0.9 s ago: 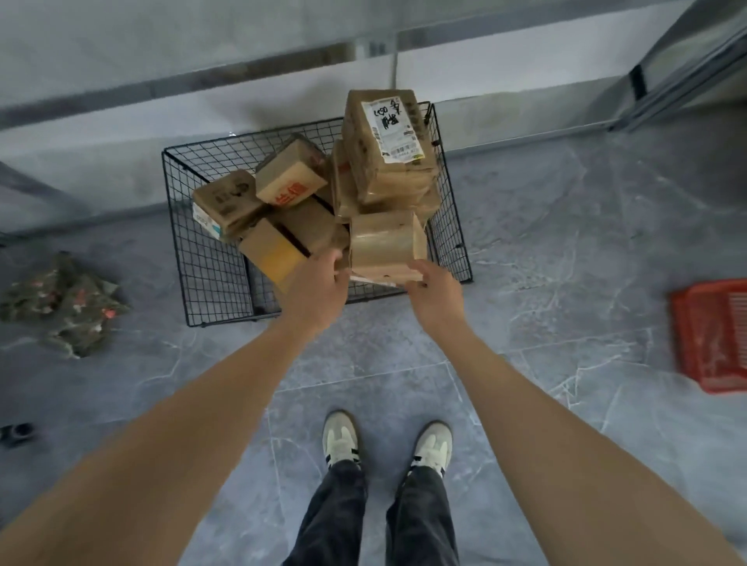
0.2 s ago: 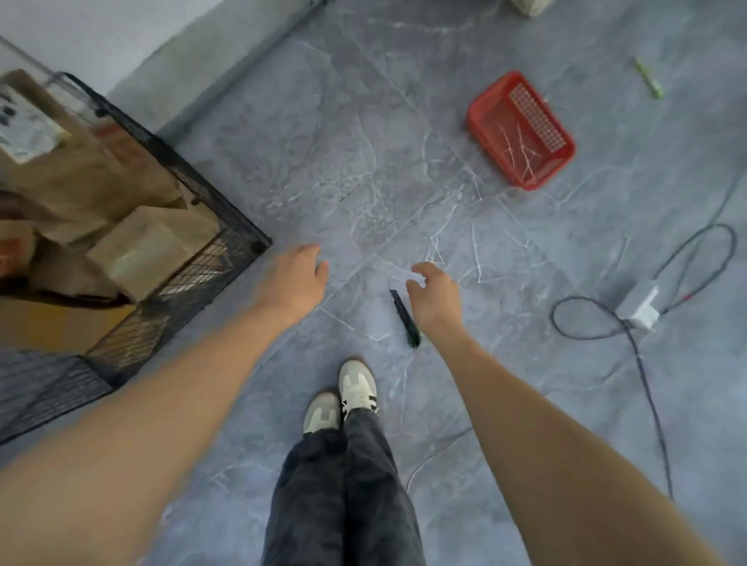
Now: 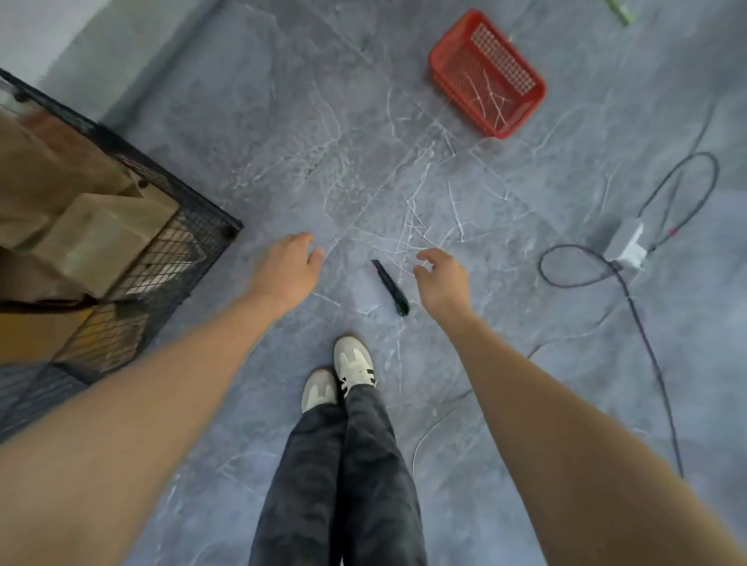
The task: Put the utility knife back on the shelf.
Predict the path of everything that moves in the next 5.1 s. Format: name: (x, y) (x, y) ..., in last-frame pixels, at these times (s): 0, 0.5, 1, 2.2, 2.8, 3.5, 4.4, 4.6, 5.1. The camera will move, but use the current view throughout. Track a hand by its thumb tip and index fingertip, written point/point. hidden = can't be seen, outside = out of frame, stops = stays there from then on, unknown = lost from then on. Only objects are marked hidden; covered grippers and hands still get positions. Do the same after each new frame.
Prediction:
left hand: (316, 247)/(306, 240) (334, 277)/(323, 272) (329, 271)/(321, 271) unknown
right hand: (420, 268)/(418, 255) (406, 306)/(407, 297) (393, 294)/(399, 287) unknown

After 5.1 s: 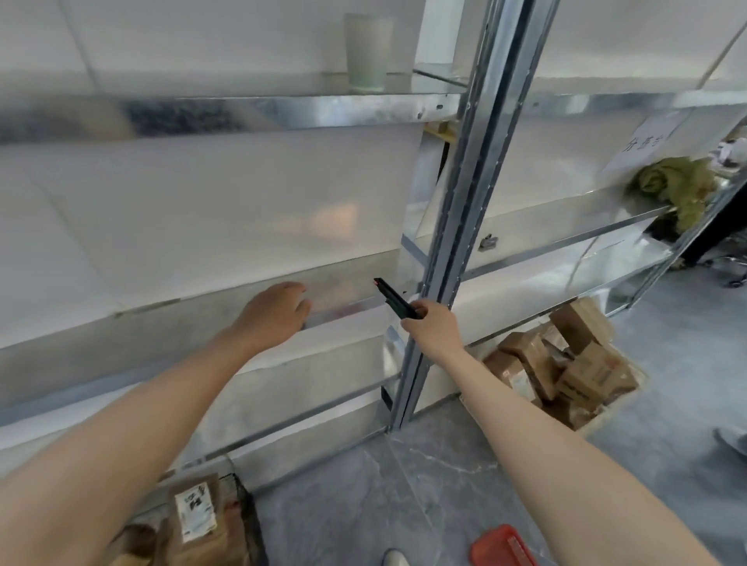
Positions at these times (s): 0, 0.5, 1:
black and green utility knife: (400, 305) (364, 271) (347, 277)
left hand: (306, 297)/(303, 284) (287, 274)/(277, 270) (272, 279)/(260, 277)
right hand: (407, 321)/(404, 314) (375, 281)/(372, 276) (363, 284)/(356, 281)

